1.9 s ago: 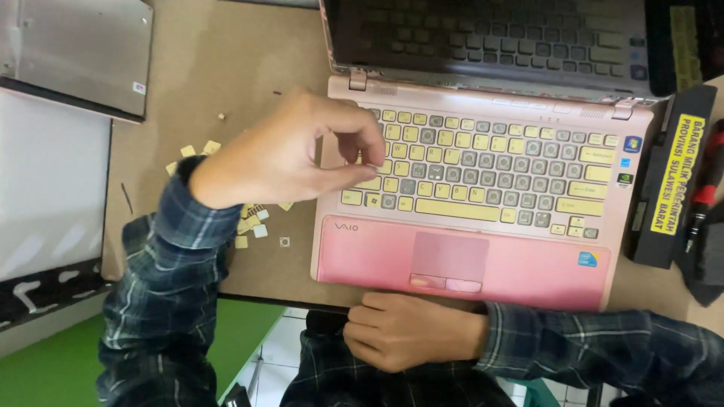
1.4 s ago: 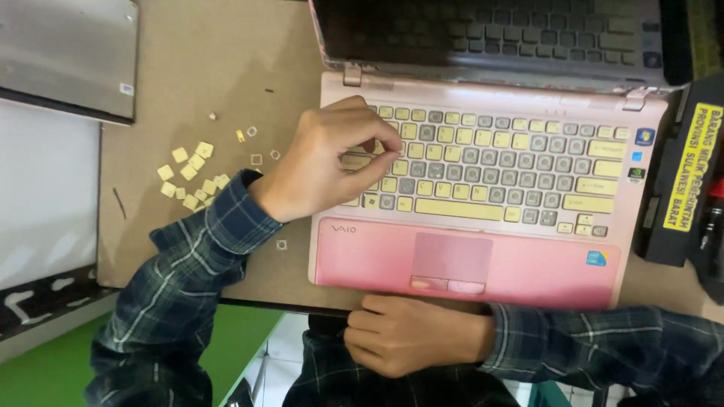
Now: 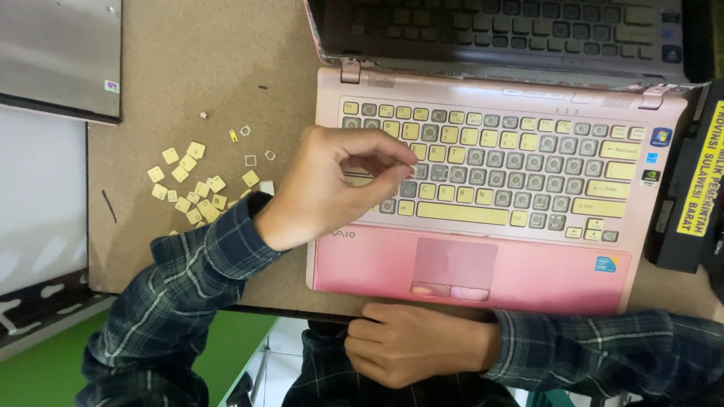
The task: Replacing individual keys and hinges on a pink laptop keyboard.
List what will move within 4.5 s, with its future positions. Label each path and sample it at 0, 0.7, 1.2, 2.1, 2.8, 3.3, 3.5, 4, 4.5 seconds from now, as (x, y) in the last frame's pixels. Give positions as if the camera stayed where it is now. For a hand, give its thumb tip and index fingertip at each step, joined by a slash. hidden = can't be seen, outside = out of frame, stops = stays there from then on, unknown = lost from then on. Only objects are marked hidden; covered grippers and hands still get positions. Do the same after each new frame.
white square outer key hinge frame: hidden hidden hidden (441, 173) (441, 173) (445, 173) (468, 173) hidden hidden
white ring-shaped key hinge piece: (412, 171) (324, 150) (274, 138) (263, 168) stops
left hand: (408, 172)/(417, 165) (266, 153)/(269, 164) (261, 134)/(268, 147) (402, 182)/(405, 183) (409, 177)/(419, 173) (412, 179)/(421, 176) (413, 177)/(423, 170) unknown
right hand: (349, 353)/(368, 350) (323, 285)/(328, 283) (346, 210)/(343, 210) (446, 178)/(446, 172) (453, 178)/(447, 164) (447, 168)/(457, 166) (472, 172)/(476, 171) unknown

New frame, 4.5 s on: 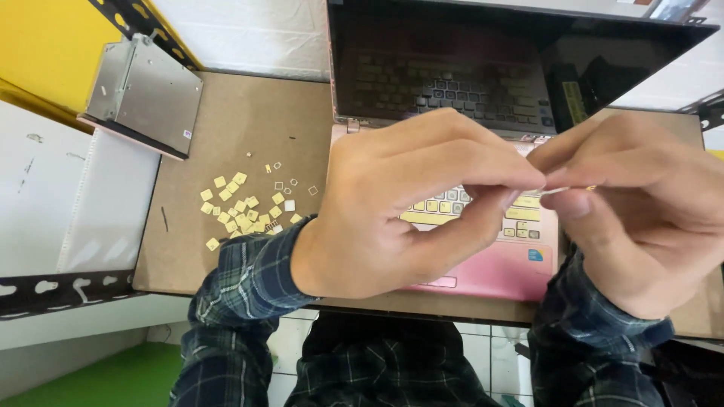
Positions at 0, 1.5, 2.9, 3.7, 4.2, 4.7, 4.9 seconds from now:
white square outer key hinge frame: (554, 191) (559, 171) (570, 183) (568, 182) (567, 188) (554, 200) (552, 197)
white inner key hinge piece: (532, 193) (526, 175) (519, 190) (517, 190) (516, 196) (523, 200) (521, 199)
left hand: (515, 181)/(537, 185) (507, 167)/(526, 169) (512, 189)/(534, 182) (513, 187)/(534, 180) (509, 188)/(536, 186) (522, 195)/(545, 190) (521, 196)/(541, 191)
right hand: (568, 185)/(557, 185) (571, 167)/(558, 164) (582, 184)/(575, 176) (581, 179)/(572, 177) (582, 183)/(566, 181) (566, 198)/(560, 195) (562, 191)/(559, 192)

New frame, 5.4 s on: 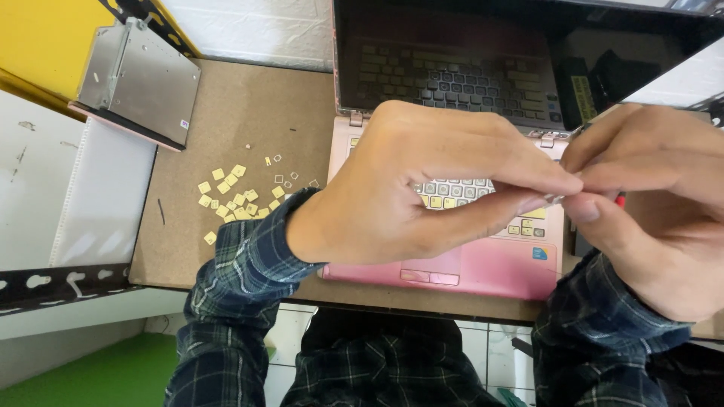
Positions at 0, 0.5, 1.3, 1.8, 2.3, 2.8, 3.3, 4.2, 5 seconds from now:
white square outer key hinge frame: (565, 197) (562, 196) (562, 194) (556, 191) (553, 193) (568, 188) (577, 193) (548, 191) (532, 216)
white inner key hinge piece: (550, 199) (549, 200) (551, 197) (545, 193) (543, 195) (546, 193) (545, 194) (534, 187) (531, 199)
left hand: (549, 195)/(575, 186) (551, 190)/(580, 182) (549, 198)/(571, 183) (542, 190)/(564, 178) (538, 189)/(561, 190) (535, 186)/(556, 190) (533, 187)/(566, 174) (525, 174)/(536, 173) (521, 194)/(532, 185)
right hand: (573, 191)/(567, 192) (568, 187)/(567, 191) (571, 187)/(564, 195) (576, 192)/(565, 193) (570, 192)/(564, 197) (591, 183)/(588, 190) (603, 190)/(596, 193) (559, 192)/(561, 200) (532, 233)/(544, 214)

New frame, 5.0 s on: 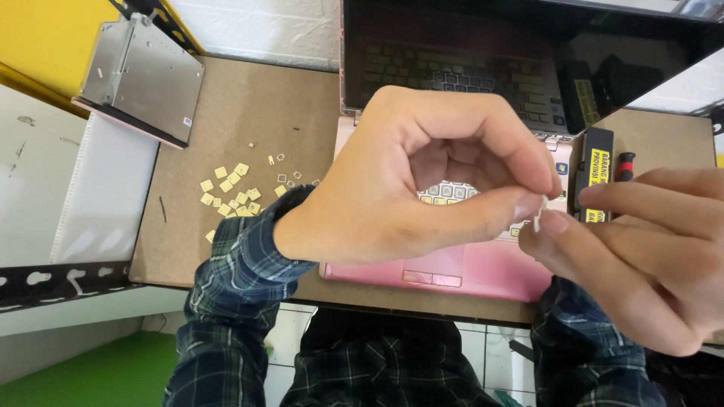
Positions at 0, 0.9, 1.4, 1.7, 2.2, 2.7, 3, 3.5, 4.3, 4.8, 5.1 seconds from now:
white square outer key hinge frame: (539, 220) (556, 194) (567, 178) (561, 200) (558, 239) (564, 255) (572, 238) (583, 221) (573, 217) stops
white inner key hinge piece: (543, 205) hidden hidden (549, 200) (544, 231) (533, 208) (526, 193) (531, 204) (539, 207) stops
left hand: (533, 199)/(545, 190) (509, 237)/(503, 242) (547, 182)/(562, 178) (544, 204)/(557, 205) (534, 235)/(549, 242) (527, 216)/(543, 228) (527, 199)/(558, 182) (519, 201)/(556, 197) (528, 197)/(551, 184) (511, 191)/(533, 199) (514, 194)/(531, 195)
right hand: (538, 237)/(551, 218) (521, 231)/(518, 235) (548, 177)/(561, 178) (563, 206)/(560, 213) (559, 246)/(567, 239) (567, 259)/(572, 242) (574, 240)/(585, 235) (592, 222)/(605, 221) (578, 217)/(593, 221) stops

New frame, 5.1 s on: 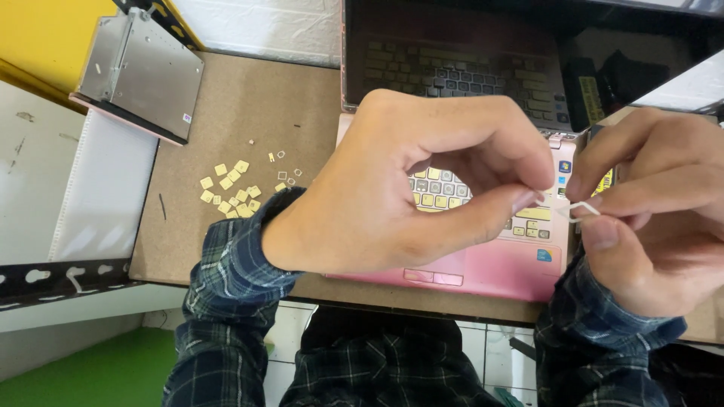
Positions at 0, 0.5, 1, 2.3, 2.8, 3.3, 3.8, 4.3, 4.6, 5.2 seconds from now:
white square outer key hinge frame: (584, 210) (577, 210) (551, 207) (533, 254) (535, 242) (535, 232) (552, 223) (566, 203) (570, 193) (583, 190)
left hand: (524, 191)/(542, 191) (531, 191)/(571, 208) (545, 192)/(559, 199) (521, 195)/(531, 221) (530, 190)/(538, 215) (527, 197)/(543, 220) (522, 168)/(549, 188) (516, 176)/(532, 184) (503, 150)/(558, 169) (540, 169)/(565, 161)
right hand: (590, 210)/(606, 215) (578, 208)/(584, 212) (563, 210)/(560, 213) (537, 273)/(546, 248) (537, 249)/(549, 232) (533, 234)/(550, 221) (556, 224)/(565, 214) (573, 206)/(584, 200) (573, 200)/(571, 193) (586, 190)/(599, 200)

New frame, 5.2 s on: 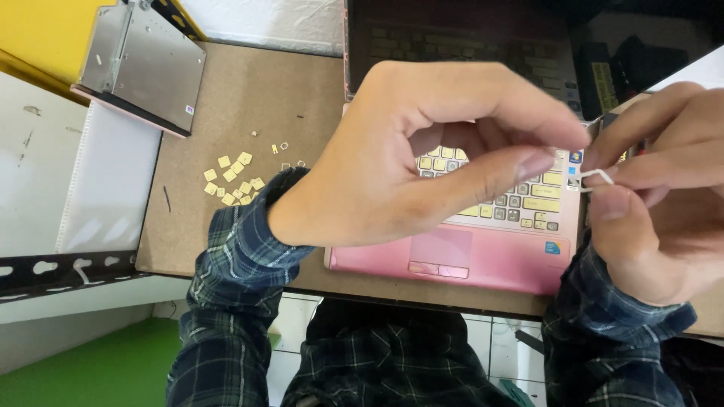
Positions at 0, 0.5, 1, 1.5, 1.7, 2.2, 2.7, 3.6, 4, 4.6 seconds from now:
white square outer key hinge frame: (596, 180) (598, 180) (591, 180) (570, 190) (565, 186) (564, 183) (564, 184) (564, 183) (563, 182) (575, 180)
white inner key hinge piece: (564, 182) (569, 180) (565, 181) (552, 189) (551, 182) (551, 172) (549, 172) (539, 182) (535, 182) (553, 174)
left hand: (551, 157)/(579, 148) (546, 176)/(562, 179) (546, 184)/(567, 171) (550, 169)/(574, 185) (552, 167)/(571, 185) (539, 159)/(548, 174) (537, 163)/(543, 174) (529, 154)/(561, 172) (522, 166)/(570, 155) (547, 150)/(571, 150)
right hand: (598, 180)/(612, 190) (604, 182)/(617, 187) (599, 182)/(604, 189) (574, 186)/(582, 193) (571, 186)/(570, 189) (572, 183)/(571, 190) (571, 186)/(578, 189) (569, 183)/(577, 189) (571, 182)/(576, 185) (581, 176)/(579, 185)

